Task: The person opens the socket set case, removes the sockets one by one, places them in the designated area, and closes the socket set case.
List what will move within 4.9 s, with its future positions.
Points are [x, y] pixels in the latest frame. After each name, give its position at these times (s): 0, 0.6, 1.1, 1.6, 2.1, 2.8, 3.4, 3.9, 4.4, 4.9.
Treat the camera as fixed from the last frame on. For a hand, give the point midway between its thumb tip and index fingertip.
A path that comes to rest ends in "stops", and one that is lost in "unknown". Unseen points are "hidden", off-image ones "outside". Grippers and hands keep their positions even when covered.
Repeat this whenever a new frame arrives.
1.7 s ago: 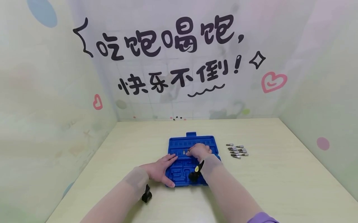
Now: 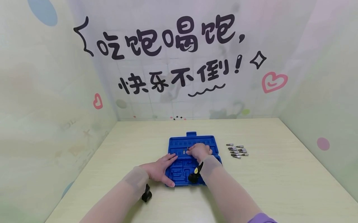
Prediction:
small silver bit socket: hidden [189, 146] [197, 143] [220, 145] [244, 152] [244, 156] stops
right hand: [183, 151] [183, 147] [192, 145] [217, 147] [239, 154] [240, 157] [225, 147] [193, 143] [180, 149] [180, 151]

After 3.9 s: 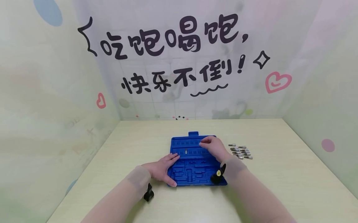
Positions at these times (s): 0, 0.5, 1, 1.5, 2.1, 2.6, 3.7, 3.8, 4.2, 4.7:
small silver bit socket: [186, 152] [186, 151] [186, 150] [186, 150] [186, 149] [186, 149] [186, 149] [186, 149] [187, 147] [192, 144]
right hand: [195, 143] [182, 149] [182, 151] [182, 150] [181, 151] [180, 150] [180, 151] [180, 151] [182, 148] [188, 145]

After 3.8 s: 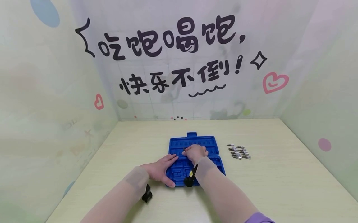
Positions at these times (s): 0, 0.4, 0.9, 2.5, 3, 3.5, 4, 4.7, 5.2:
small silver bit socket: [184, 149] [185, 147] [190, 144] [246, 160] stops
right hand: [178, 152] [180, 149] [186, 145] [241, 160] [242, 161] [242, 161] [232, 149] [206, 136] [207, 129]

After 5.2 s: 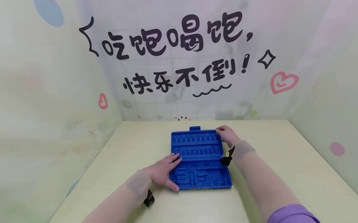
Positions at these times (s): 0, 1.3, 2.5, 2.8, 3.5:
blue plastic socket set case: [200, 160] [200, 171] [200, 170] [200, 169] hidden
left hand: [176, 172] [169, 162] [175, 182] [175, 181] unknown
right hand: [212, 130] [221, 162] [192, 178] [193, 176] unknown

